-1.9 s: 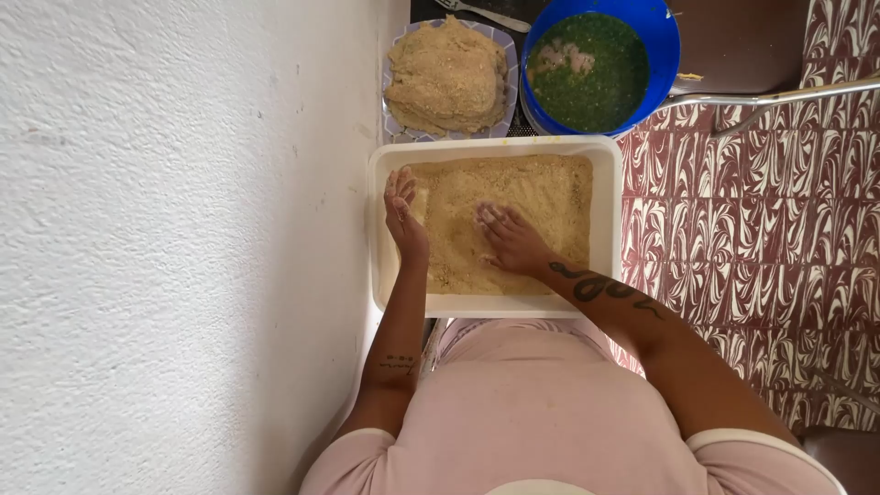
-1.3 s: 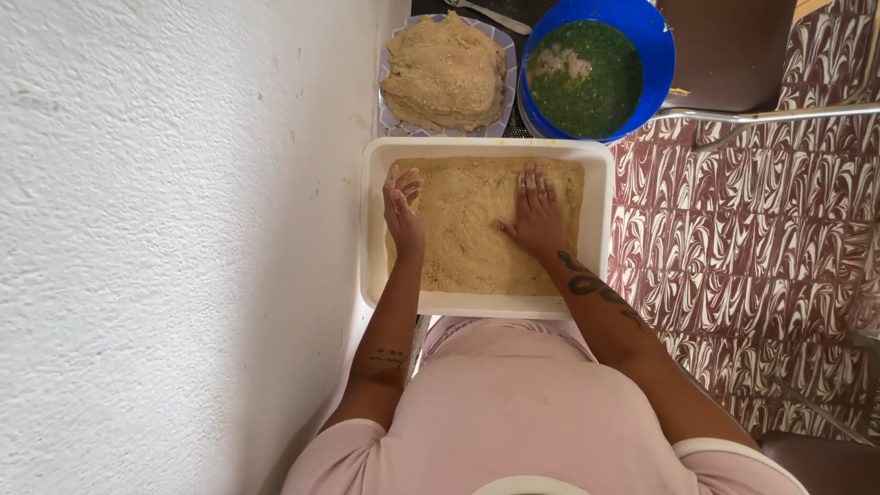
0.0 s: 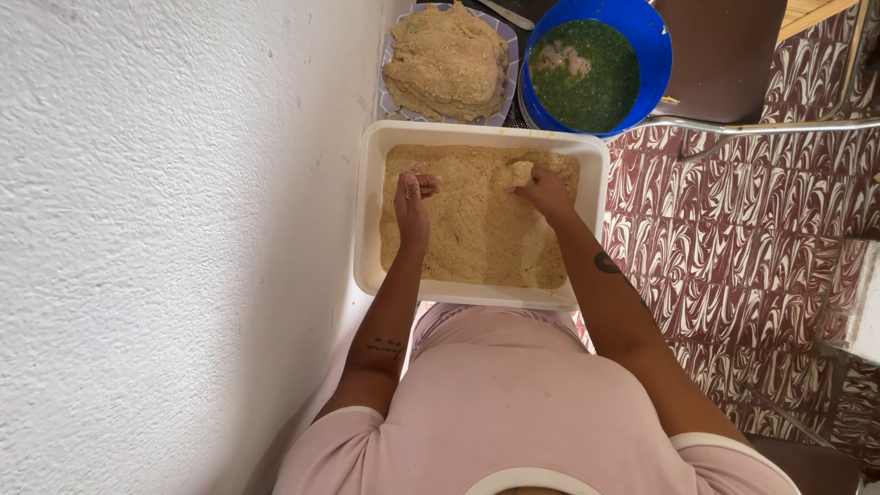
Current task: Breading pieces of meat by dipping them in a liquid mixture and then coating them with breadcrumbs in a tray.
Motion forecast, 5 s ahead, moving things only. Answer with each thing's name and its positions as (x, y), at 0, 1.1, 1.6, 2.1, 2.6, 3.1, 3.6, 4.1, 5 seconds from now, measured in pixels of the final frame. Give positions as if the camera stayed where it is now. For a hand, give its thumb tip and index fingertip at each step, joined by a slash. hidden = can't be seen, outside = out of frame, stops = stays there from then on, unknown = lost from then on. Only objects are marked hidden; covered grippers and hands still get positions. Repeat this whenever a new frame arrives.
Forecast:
large breaded meat cutlet: (514, 182) (532, 181) (582, 192) (583, 179) (522, 214) hidden hidden hidden hidden
left hand: (407, 175)/(430, 176) (548, 289)/(559, 266) (517, 215)/(515, 195) (460, 187)/(448, 163) (441, 177)/(439, 159) (460, 187)/(437, 163) (508, 222)/(504, 177) (564, 222)/(556, 183) (530, 256)/(533, 224)
right hand: (517, 187)/(533, 187) (553, 189)/(554, 188) (605, 191)/(604, 183) (598, 200)/(600, 189) (551, 266)/(561, 250) stops

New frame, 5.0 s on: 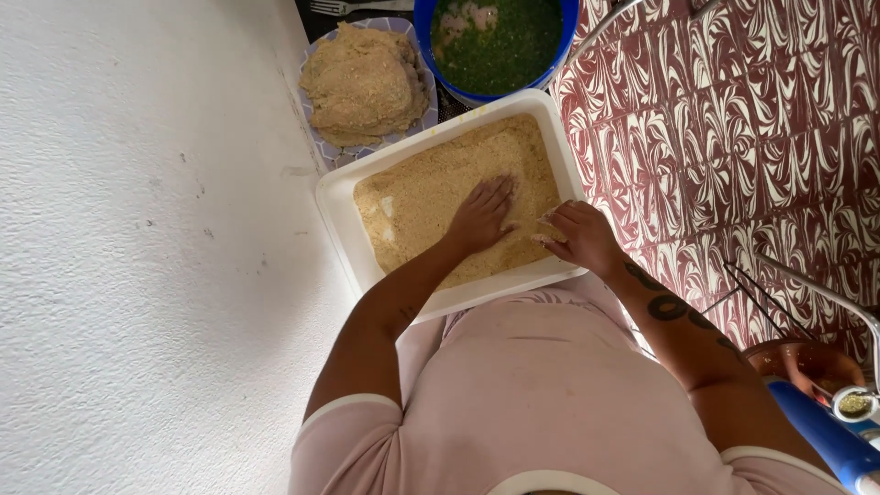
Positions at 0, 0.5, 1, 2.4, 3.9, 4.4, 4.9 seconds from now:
left hand: (522, 230)/(514, 195) (539, 236)/(541, 212) (525, 181)/(514, 157) (515, 220)/(503, 185) (430, 193)/(435, 181) (493, 227)/(487, 186) (435, 199)/(469, 183)
right hand: (538, 241)/(545, 220) (537, 241)/(545, 221) (538, 241)/(545, 223) (533, 229)/(536, 210) (509, 169)/(516, 169) (517, 196)/(522, 190) (518, 167)/(525, 143)

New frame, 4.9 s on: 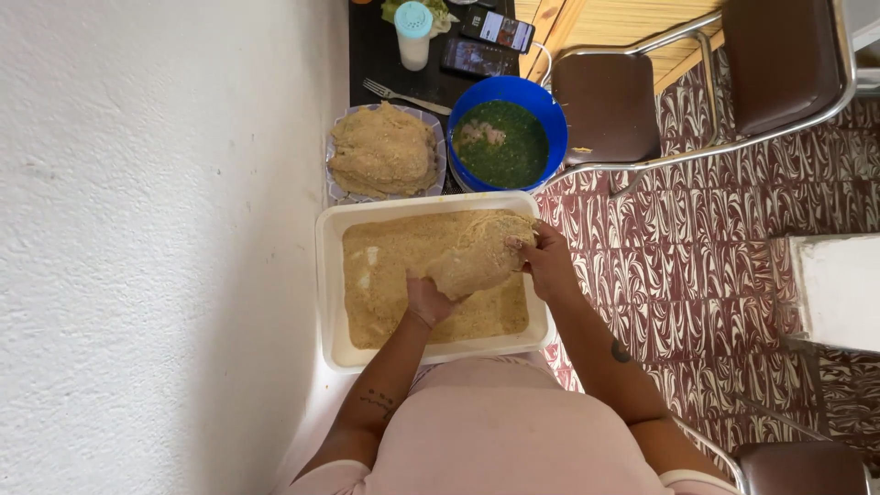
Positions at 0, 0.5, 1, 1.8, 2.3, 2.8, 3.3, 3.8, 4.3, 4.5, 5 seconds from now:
large breaded meat cutlet: (480, 257) (480, 249) (478, 247) (454, 239) (408, 182) (392, 149) (385, 144) stops
left hand: (420, 254)/(449, 251) (458, 242)/(450, 232) (473, 257)/(463, 249) (449, 251)/(437, 240) (386, 172)/(381, 169) (355, 139)/(342, 143) (391, 164)/(381, 160) (416, 161)/(399, 148) (445, 192)/(428, 177) (484, 169)/(470, 146) (492, 135)/(485, 109)
right hand: (508, 238)/(515, 223) (517, 260)/(523, 259) (477, 278)/(485, 234) (464, 270)/(457, 260) (445, 203)/(441, 197) (408, 165)/(408, 138) (421, 187)/(417, 168) (509, 273)/(515, 257) (547, 252)/(562, 227) (531, 270)/(535, 255) (504, 313)/(494, 286)

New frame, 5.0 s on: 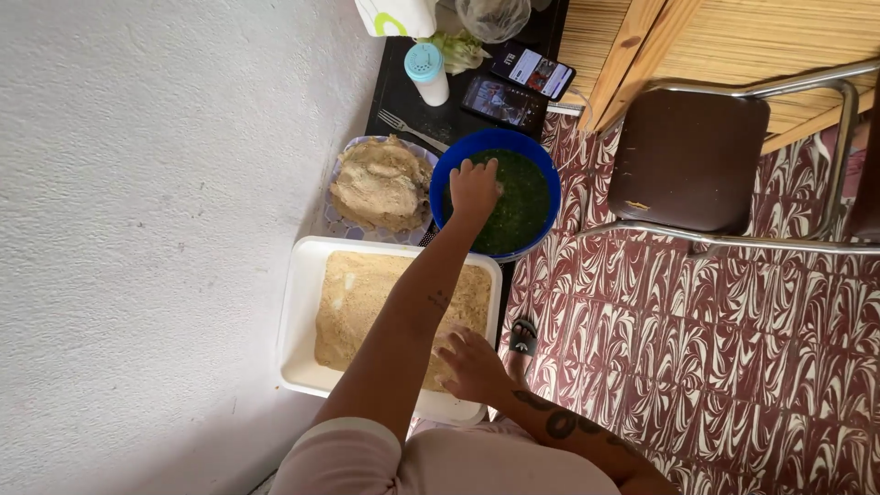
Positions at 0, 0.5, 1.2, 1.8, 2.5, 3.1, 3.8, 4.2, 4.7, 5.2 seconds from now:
smaller thin meat cutlet: (484, 189) (492, 192) (484, 188) (493, 160) (502, 205) (495, 214) (486, 226) (484, 186) (498, 184) (494, 167)
left hand: (497, 188)/(491, 162) (488, 192)/(488, 184) (487, 180)/(478, 171) (477, 156)/(487, 141) (482, 206)/(486, 212) (482, 232)/(485, 240) (467, 209)/(484, 206) (473, 164)/(484, 158) (488, 160)/(493, 138) (486, 135)/(494, 123)
right hand: (442, 382)/(439, 352) (440, 381)/(439, 354) (490, 288)/(491, 278) (501, 157)/(498, 135) (512, 201)/(521, 206) (514, 226)/(522, 235) (504, 223)/(501, 220) (497, 187)/(497, 169) (513, 164)/(513, 144) (527, 137)/(535, 146)

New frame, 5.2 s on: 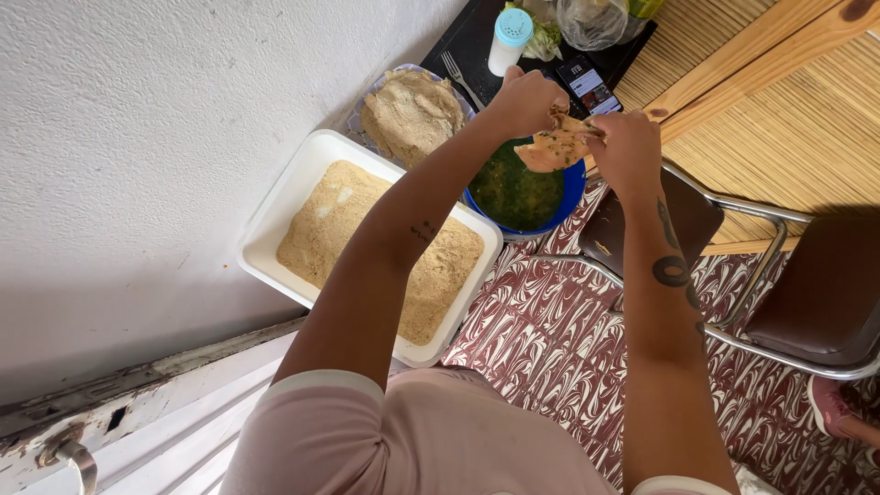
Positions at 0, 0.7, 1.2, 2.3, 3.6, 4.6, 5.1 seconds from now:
smaller thin meat cutlet: (555, 146) (490, 180) (391, 195) (380, 199) (380, 199) (380, 199) hidden
left hand: (551, 117)/(562, 110) (493, 154)/(488, 151) (383, 196)/(384, 193) (353, 239)/(352, 229) (331, 193)/(337, 188) (406, 267)/(410, 270) (417, 232)/(424, 230)
right hand: (592, 134)/(597, 145) (525, 169)/(543, 172) (416, 192)/(412, 187) (406, 304)/(398, 296) (362, 296)/(359, 311) (419, 305)/(428, 287) (417, 318)/(425, 312)

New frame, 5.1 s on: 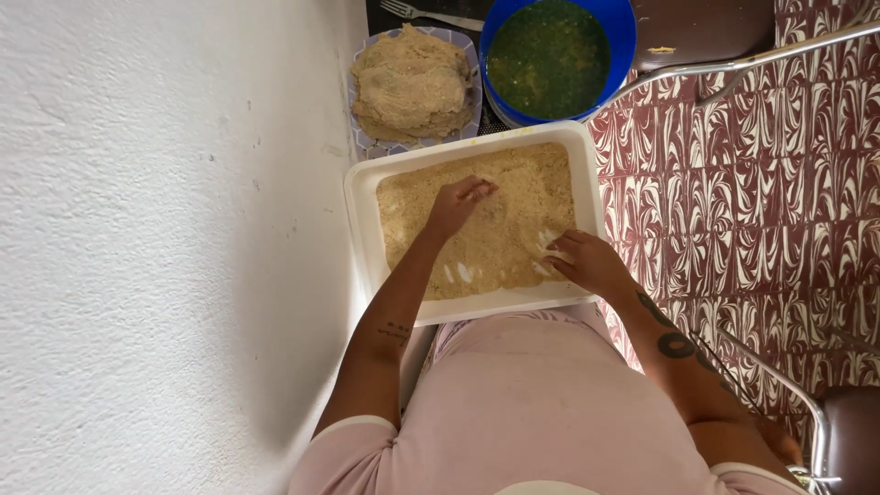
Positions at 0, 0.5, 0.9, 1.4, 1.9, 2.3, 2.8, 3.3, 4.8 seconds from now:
left hand: (493, 189)/(494, 182) (535, 217)/(530, 186) (457, 202)/(430, 186) (492, 215)/(462, 185) (522, 225)/(523, 193) (416, 213)/(403, 171) (386, 228)/(373, 188) (508, 219)/(501, 187) (461, 203)/(452, 171)
right hand: (550, 260)/(552, 249) (546, 264)/(552, 255) (546, 266)/(553, 258) (545, 266)/(553, 258) (545, 268)/(553, 258) (503, 273)/(496, 265) (454, 278)/(447, 252) (561, 261)/(561, 248) (534, 239)/(538, 228)

